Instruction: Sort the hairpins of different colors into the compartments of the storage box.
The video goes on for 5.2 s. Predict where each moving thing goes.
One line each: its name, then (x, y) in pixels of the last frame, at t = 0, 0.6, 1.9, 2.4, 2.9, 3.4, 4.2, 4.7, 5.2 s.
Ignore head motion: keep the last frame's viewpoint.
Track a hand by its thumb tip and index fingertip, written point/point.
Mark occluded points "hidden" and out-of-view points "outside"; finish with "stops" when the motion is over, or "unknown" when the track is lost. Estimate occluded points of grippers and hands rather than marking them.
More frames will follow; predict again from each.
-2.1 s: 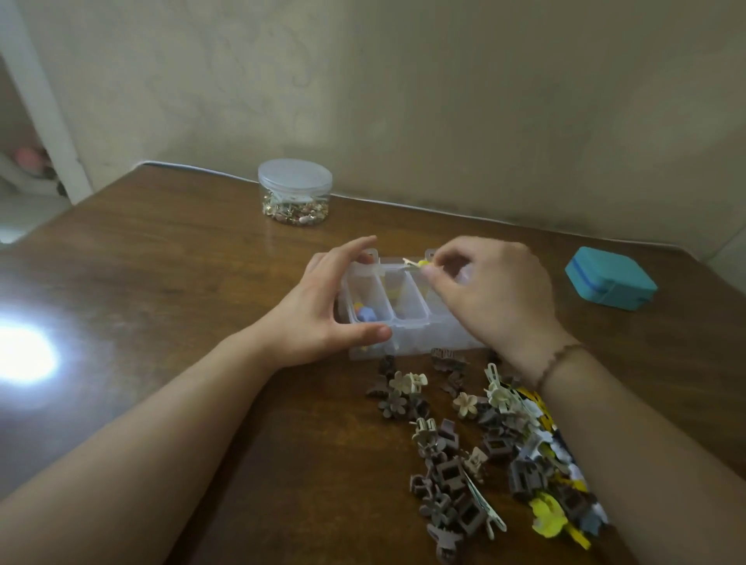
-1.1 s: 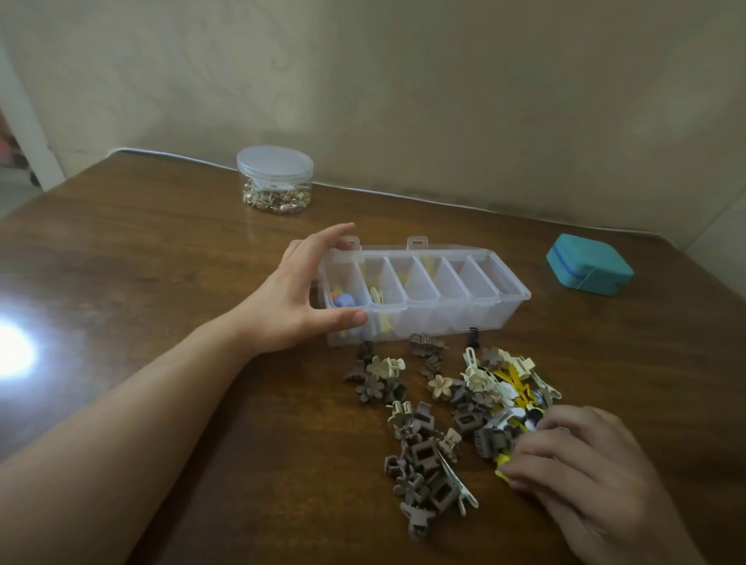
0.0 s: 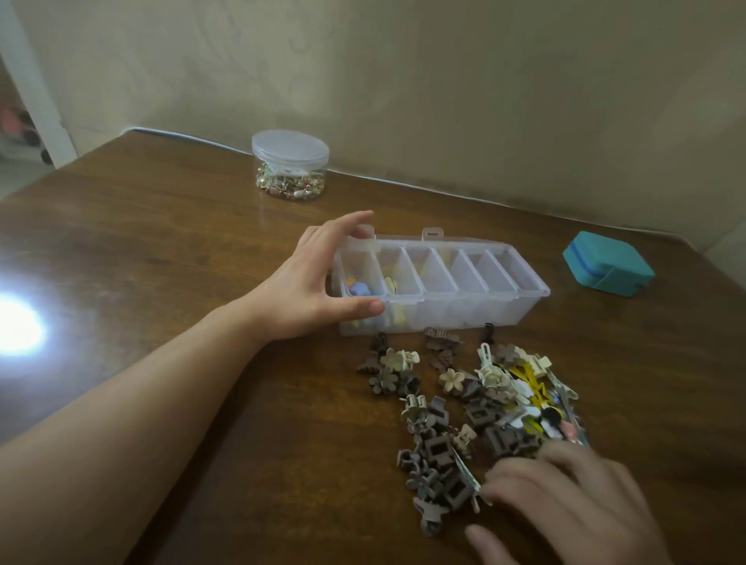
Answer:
long pale green hair clip: (467, 478) (418, 267) hidden hidden hidden hidden hidden hidden hidden
yellow star hairpin: hidden (538, 462) (538, 462) (538, 462) (531, 470) (554, 407) (397, 288) stops
yellow snap clip: hidden hidden hidden hidden hidden (533, 429) (533, 429) (535, 409) (414, 258)
right hand: (468, 533)/(476, 515) (425, 284)/(428, 283) (453, 249)/(449, 257) (559, 503)/(555, 460) (502, 503)/(510, 450) (586, 426)/(577, 414) (534, 430)/(528, 412) (558, 410)/(552, 415) (429, 249)/(425, 253)

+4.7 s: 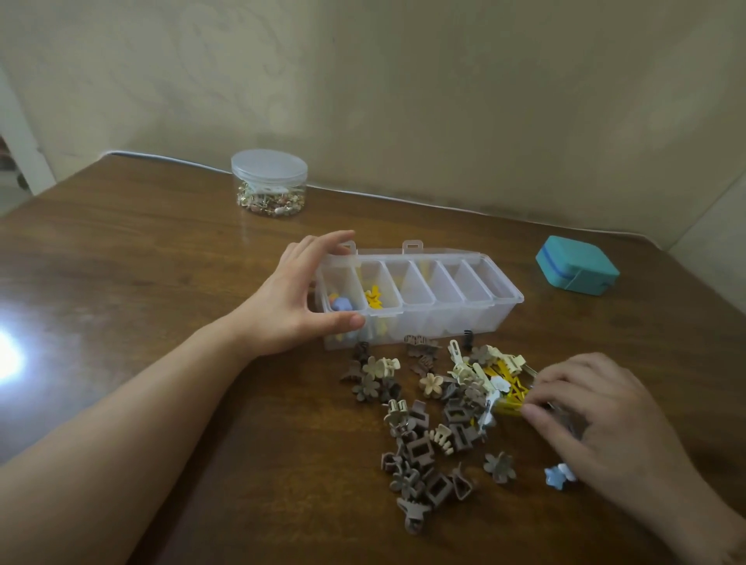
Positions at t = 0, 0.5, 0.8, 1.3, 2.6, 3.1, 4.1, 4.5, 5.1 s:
yellow snap clip: (509, 407) (390, 269) (369, 287) stops
slim cream hair clip: (456, 353) (456, 353) (456, 353) (456, 353) (456, 353) (456, 353) (456, 353) (450, 363) (434, 281)
right hand: (528, 406)/(525, 411) (402, 261)/(399, 264) (436, 263)/(430, 268) (521, 393)/(525, 397) (490, 415)/(489, 380) (483, 431)/(468, 420) (457, 352)/(443, 350) (447, 347)/(413, 328) (445, 286)/(441, 271)

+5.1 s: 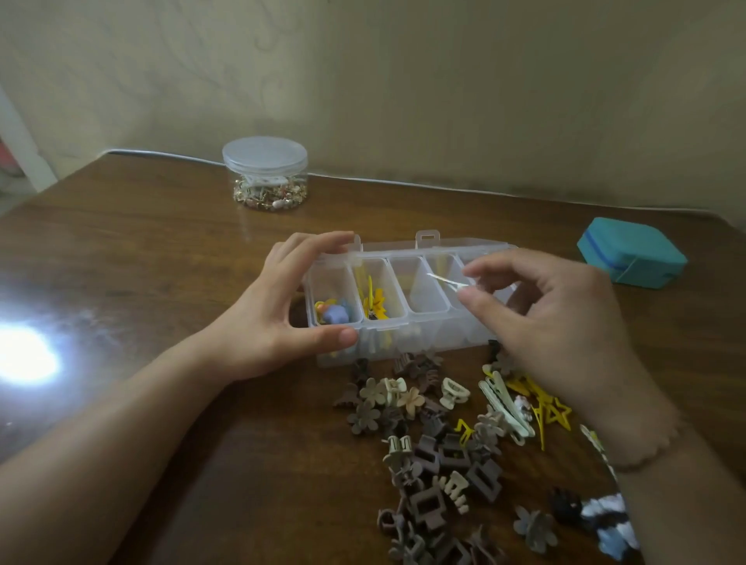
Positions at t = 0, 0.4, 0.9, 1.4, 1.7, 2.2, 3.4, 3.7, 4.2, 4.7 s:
small yellow hairpin: (465, 431) (465, 431) (464, 434) (448, 374) (414, 303) hidden hidden hidden hidden hidden
long pale green hair clip: (506, 408) (506, 408) (506, 408) (506, 408) (506, 408) (506, 408) (507, 416) (504, 363) hidden hidden
right hand: (460, 291)/(454, 272) (459, 390)/(451, 386) (445, 427)/(413, 394) (428, 390)/(422, 368) (449, 275)/(449, 270) (484, 426)/(492, 395) (461, 377)/(446, 356) (510, 347)/(511, 335) (490, 322)/(491, 326) (485, 383)/(489, 367)

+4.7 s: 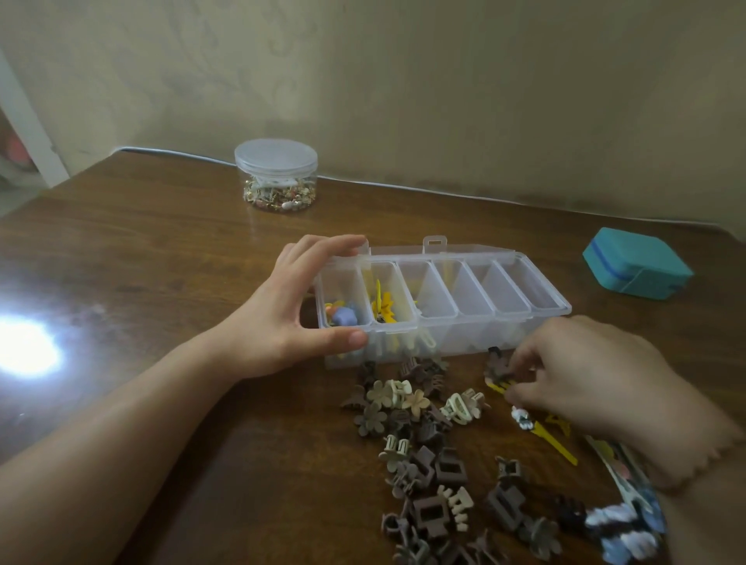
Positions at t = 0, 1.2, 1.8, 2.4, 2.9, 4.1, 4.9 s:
yellow star hairpin: (558, 423) (558, 423) (525, 392) (429, 314) stops
yellow bar hairpin: (555, 443) (555, 443) (555, 443) (555, 443) (555, 443) (525, 465) (359, 313)
left hand: (364, 335)/(368, 243) (364, 335)/(371, 243) (363, 336)/(371, 242) (372, 341)/(374, 240) (369, 343)/(381, 244) (375, 343)/(376, 239) (374, 347)/(371, 238)
right hand: (490, 390)/(494, 373) (529, 395)/(559, 397) (503, 369)/(508, 351) (591, 225)/(593, 226) (600, 468)/(630, 480) (519, 474)/(512, 478) (411, 242)/(414, 242)

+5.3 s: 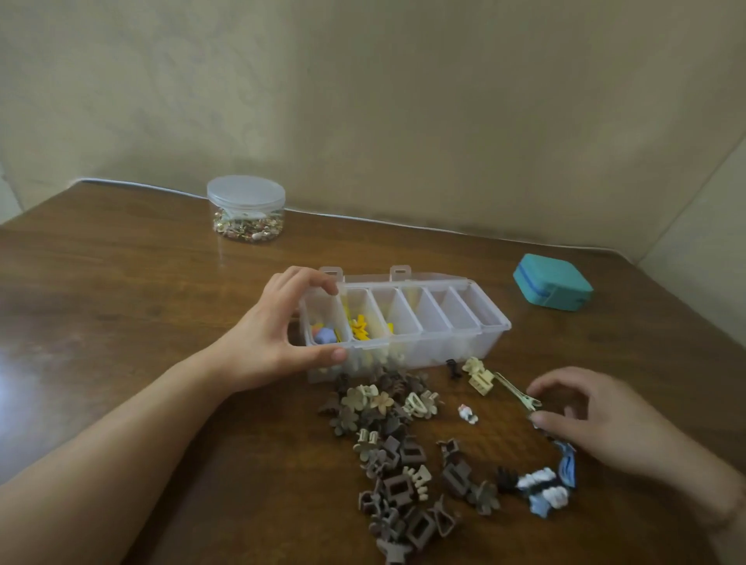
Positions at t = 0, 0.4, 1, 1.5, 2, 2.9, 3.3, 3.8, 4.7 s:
dark metal hair clip: hidden (536, 408) (490, 393) (392, 284) (319, 320) stops
cream bar hairpin: hidden hidden hidden (547, 393) (558, 398) (568, 402) (523, 348) (353, 322) (353, 322)
left hand: (348, 351)/(341, 294) (346, 354)/(343, 286) (344, 353)/(341, 278) (347, 353)/(321, 242) (344, 353)/(331, 269) (343, 354)/(332, 321) (344, 350)/(328, 311) (342, 340)/(334, 266) (339, 341)/(333, 272)
right hand: (527, 420)/(521, 394) (535, 419)/(523, 394) (493, 401)/(473, 374) (386, 306)/(392, 282) (366, 271)/(364, 274) (572, 410)/(552, 399) (525, 363)/(519, 342) (396, 272)/(392, 270) (566, 477)/(558, 464)

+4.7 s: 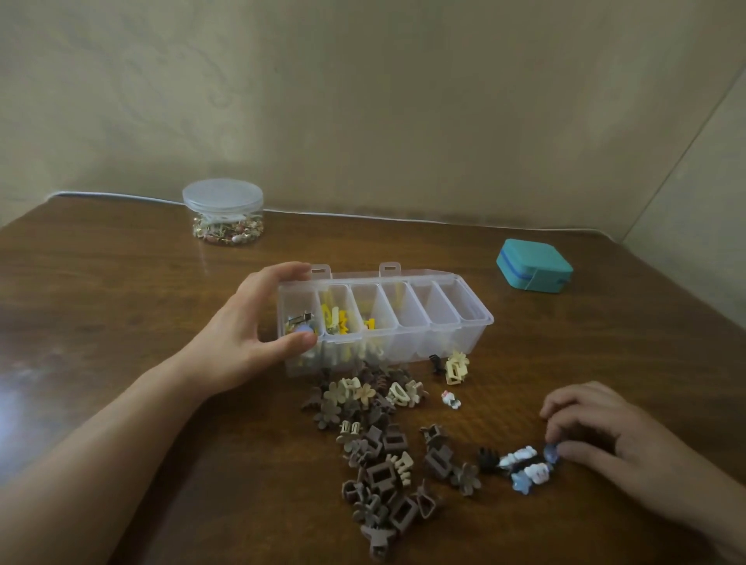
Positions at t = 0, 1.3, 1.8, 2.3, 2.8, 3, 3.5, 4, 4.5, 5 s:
blue snap clip: (550, 454) (365, 318) (365, 318) hidden hidden hidden hidden hidden hidden hidden
white ruffled hairpin: (518, 457) (504, 435) (369, 304) (362, 313) stops
blue star and white cloud hairpin: (530, 478) (530, 478) (530, 478) (522, 479) (431, 304) hidden hidden hidden hidden hidden
small white and pink character clip: (450, 400) (450, 400) (450, 400) (450, 400) (450, 400) (450, 400) (446, 400) (417, 324) (352, 314) (352, 314)
cream claw clip: (456, 372) (456, 372) (456, 372) (456, 372) (456, 372) (456, 372) (456, 372) (456, 372) (456, 372) (442, 354)
left hand: (315, 336)/(310, 269) (314, 335)/(310, 268) (312, 334)/(312, 268) (316, 333)/(313, 270) (318, 333)/(317, 269) (314, 334)/(313, 270) (316, 332)/(314, 271) (315, 333)/(315, 269) (306, 327)/(306, 264) (299, 322)/(303, 265)
right hand: (546, 453)/(538, 441) (483, 443)/(475, 437) (364, 278)/(368, 279) (518, 486)/(496, 447) (417, 310)/(414, 289) (370, 284)/(375, 277) (440, 425)/(428, 402) (418, 334)/(403, 281) (449, 322)/(453, 323) (430, 362)/(424, 344)

